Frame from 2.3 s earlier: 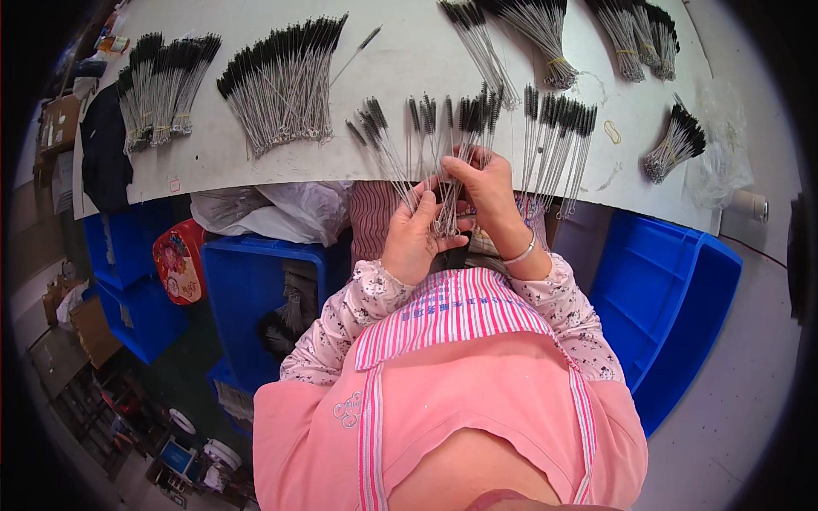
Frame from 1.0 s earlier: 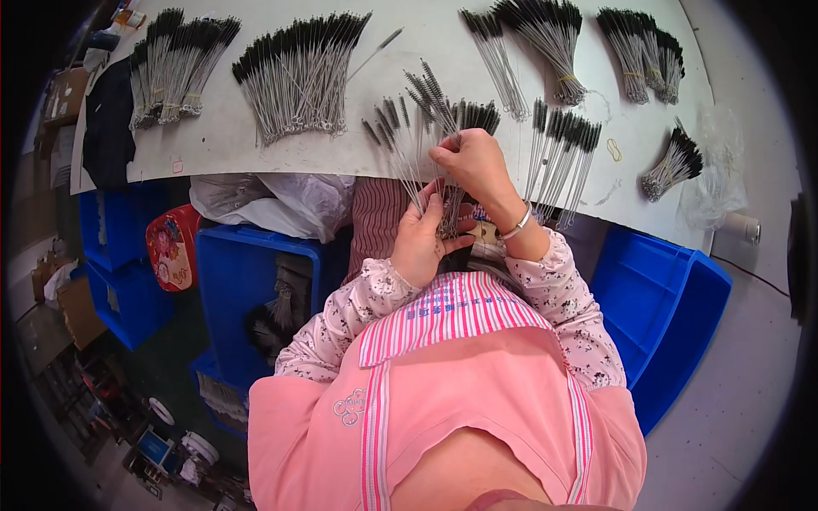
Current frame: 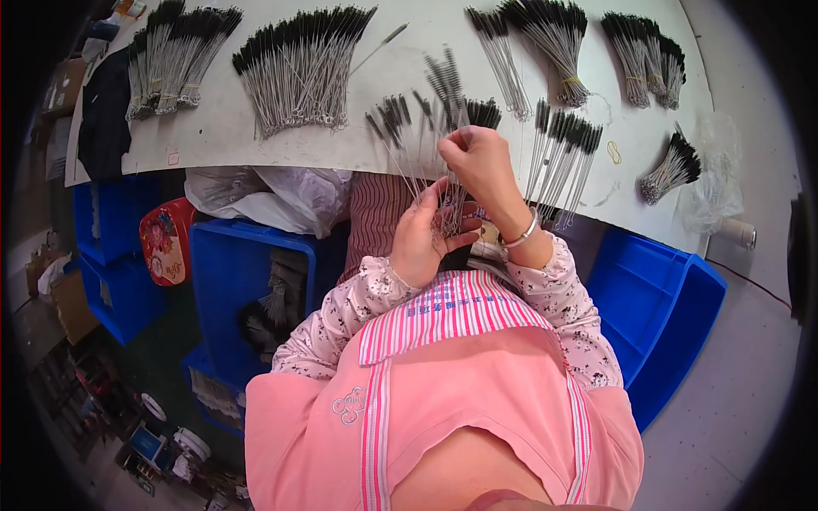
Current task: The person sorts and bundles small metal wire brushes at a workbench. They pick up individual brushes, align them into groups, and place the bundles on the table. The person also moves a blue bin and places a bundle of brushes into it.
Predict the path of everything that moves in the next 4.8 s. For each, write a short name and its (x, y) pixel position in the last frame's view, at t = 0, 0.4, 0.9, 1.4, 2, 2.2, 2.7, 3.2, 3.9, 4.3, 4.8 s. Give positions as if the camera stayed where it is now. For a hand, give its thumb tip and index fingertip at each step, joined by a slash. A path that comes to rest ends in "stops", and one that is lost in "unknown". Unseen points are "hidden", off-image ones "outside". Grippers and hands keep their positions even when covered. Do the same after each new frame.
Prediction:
large bunch of black-tipped wire brushes: (419, 160) (420, 158) (436, 153) (439, 152) (435, 149) (443, 153) (438, 151) stops
small bunch of black-tipped wire brushes: (451, 109) (449, 107) (540, 140) (579, 151) (475, 139) (516, 147) (509, 152) (511, 151) (502, 152) (506, 152) (502, 142)
left hand: (428, 188)/(452, 184) (430, 189)/(454, 183) (437, 195)/(444, 195) (437, 196)/(447, 201) (439, 195)/(443, 197) (441, 194)/(450, 192) (436, 193)/(443, 196) (439, 194)/(447, 196) (455, 200)/(459, 191) stops
right hand: (447, 144)/(449, 147) (445, 143)/(446, 149) (517, 157)/(513, 156) (561, 162)/(566, 162) (467, 169)/(465, 166) (485, 163)/(485, 166) (477, 168)/(475, 173) (477, 165)/(475, 170) (471, 164)/(470, 177) (483, 162)/(472, 170) (472, 154)/(470, 162)

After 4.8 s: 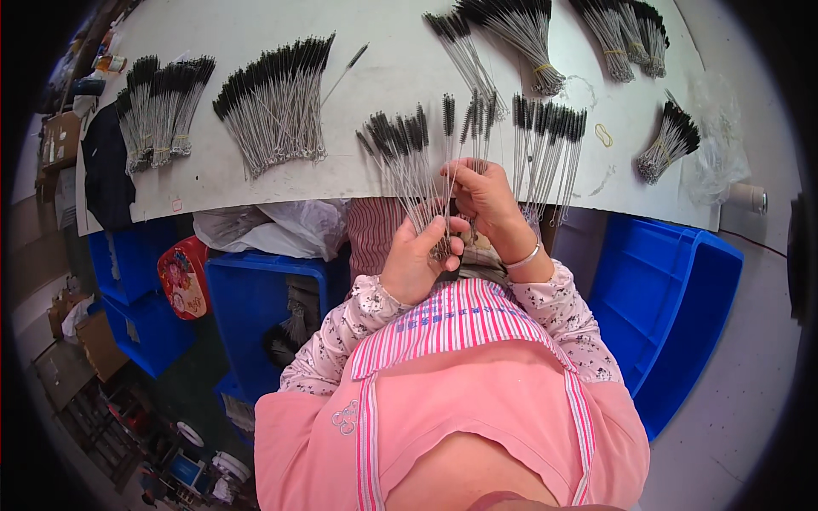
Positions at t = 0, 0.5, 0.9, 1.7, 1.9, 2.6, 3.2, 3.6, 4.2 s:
small bunch of black-tipped wire brushes: (479, 147) (558, 140) (488, 148) (527, 132) (573, 142) (481, 151) (474, 148) (474, 150) (495, 163)
left hand: (440, 218)/(444, 205) (443, 222)/(444, 215) (448, 224)/(457, 222) (445, 228)/(442, 217) (447, 227)/(444, 217) (446, 225)/(448, 215) (442, 216)/(447, 204) (441, 218)/(442, 208) (432, 217)/(439, 203)
right hand: (451, 164)/(451, 173) (537, 152)/(536, 158) (467, 169)/(460, 174) (501, 139)/(504, 147) (545, 134)/(548, 142) (448, 168)/(451, 175) (446, 161)/(450, 174) (446, 165)/(450, 174) (469, 167)/(462, 179)

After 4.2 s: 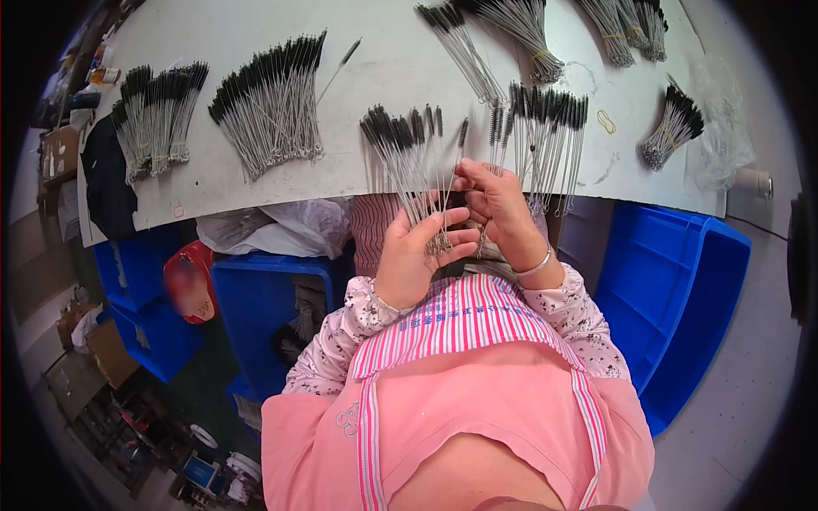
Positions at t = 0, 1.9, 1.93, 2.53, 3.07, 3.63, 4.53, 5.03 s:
large bunch of black-tipped wire brushes: (409, 170) (405, 178) (405, 179) (401, 172) (399, 176) (396, 169) (402, 174) (388, 166)
small bunch of black-tipped wire brushes: (496, 153) (491, 203) (494, 203) (490, 151) (547, 166) (477, 115) (440, 169) (442, 163)
left hand: (434, 212)/(441, 197) (432, 223)/(449, 211) (433, 223)/(449, 211) (433, 225)/(449, 209) (435, 220)/(450, 208) (428, 205)/(444, 200) (439, 227)/(451, 212) (414, 207)/(439, 205)
right hand: (469, 159)/(463, 171) (496, 196)/(479, 194) (504, 199)/(485, 197) (501, 162)/(492, 172) (546, 164)/(549, 187) (490, 122)/(489, 131) (446, 208)/(438, 208) (437, 194)/(431, 202)

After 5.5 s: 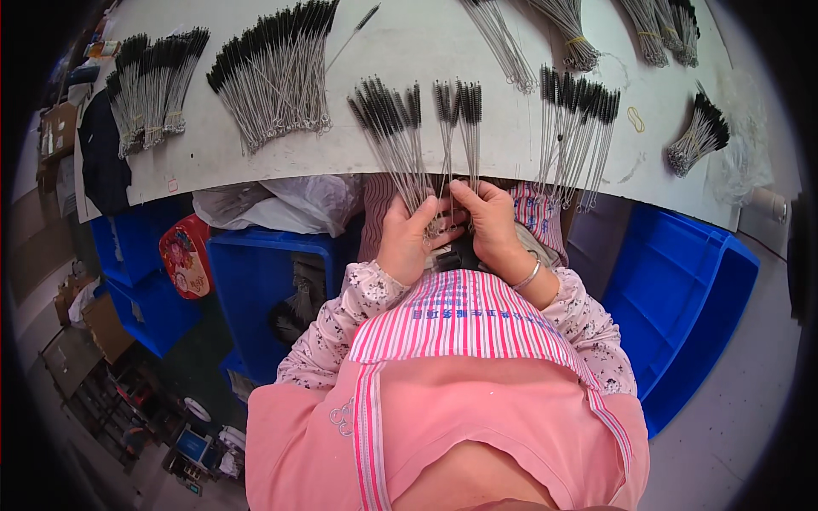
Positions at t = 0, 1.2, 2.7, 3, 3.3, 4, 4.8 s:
large bunch of black-tipped wire brushes: (400, 147) (424, 145) (419, 142) (418, 142) (419, 141) (419, 139) (429, 145)
small bunch of black-tipped wire brushes: (463, 147) (479, 144) hidden hidden hidden hidden hidden
left hand: (429, 196)/(438, 187) (427, 194)/(434, 185) (418, 183)/(447, 180) (415, 183)/(446, 181) (415, 182)/(448, 182) (416, 183)/(446, 181) (430, 188)/(448, 182)
right hand: (457, 182)/(451, 189) (454, 183)/(447, 186) (439, 153)/(447, 156) (440, 151)/(448, 155) (436, 143)/(446, 145) (432, 148)/(438, 151) (559, 134)/(556, 136)

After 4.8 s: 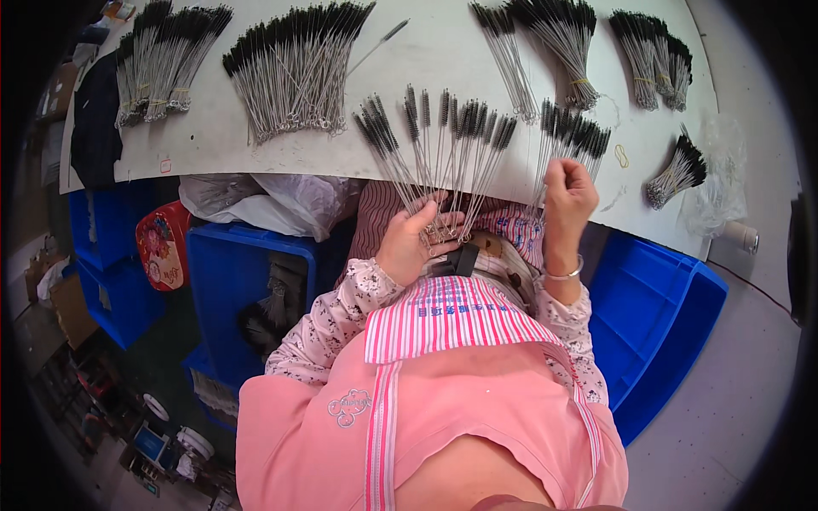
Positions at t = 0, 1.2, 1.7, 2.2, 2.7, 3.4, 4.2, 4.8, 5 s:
large bunch of black-tipped wire brushes: (435, 160) (436, 161) (437, 161) (441, 162) (439, 157) (433, 159) (416, 159) stops
single black-tipped wire brush: (559, 151) (603, 179) (596, 182) (603, 181) stops
left hand: (431, 201)/(447, 197) (420, 204)/(434, 197) (423, 205)/(437, 199) (431, 204)/(443, 198) (441, 209)/(455, 203) (449, 217)/(452, 207) (441, 215)/(452, 208) (446, 214)/(452, 214) (443, 212)/(450, 215)
right hand: (555, 163)/(551, 165) (605, 187)/(600, 189) (620, 170)/(622, 169) (622, 156)/(623, 157) (468, 183)/(466, 191) (464, 190)/(460, 204) (457, 193)/(451, 198) stops

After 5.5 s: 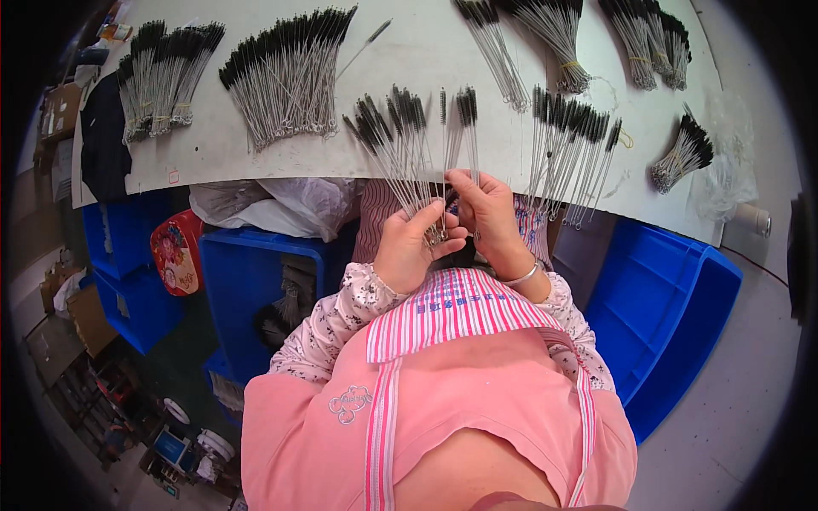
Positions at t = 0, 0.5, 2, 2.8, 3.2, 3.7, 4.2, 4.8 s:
large bunch of black-tipped wire brushes: (403, 153) (402, 141) (402, 117) stops
small bunch of black-tipped wire brushes: (469, 153) (504, 134) (480, 177) (456, 131) (425, 189) (297, 322) (308, 345) (316, 307)
left hand: (435, 203)/(445, 209) (436, 198)/(440, 199) (471, 178)/(492, 186) (467, 152)/(479, 151) (415, 176)/(429, 176) (319, 321)/(320, 313) (340, 350)/(339, 341) (344, 318)/(347, 308)
right hand: (458, 173)/(452, 182) (475, 164)/(471, 168) (475, 200)/(469, 220) (493, 189)/(491, 217) (466, 183)/(448, 180) (414, 196)/(406, 201) (390, 213)/(386, 224) (426, 250)/(419, 257)

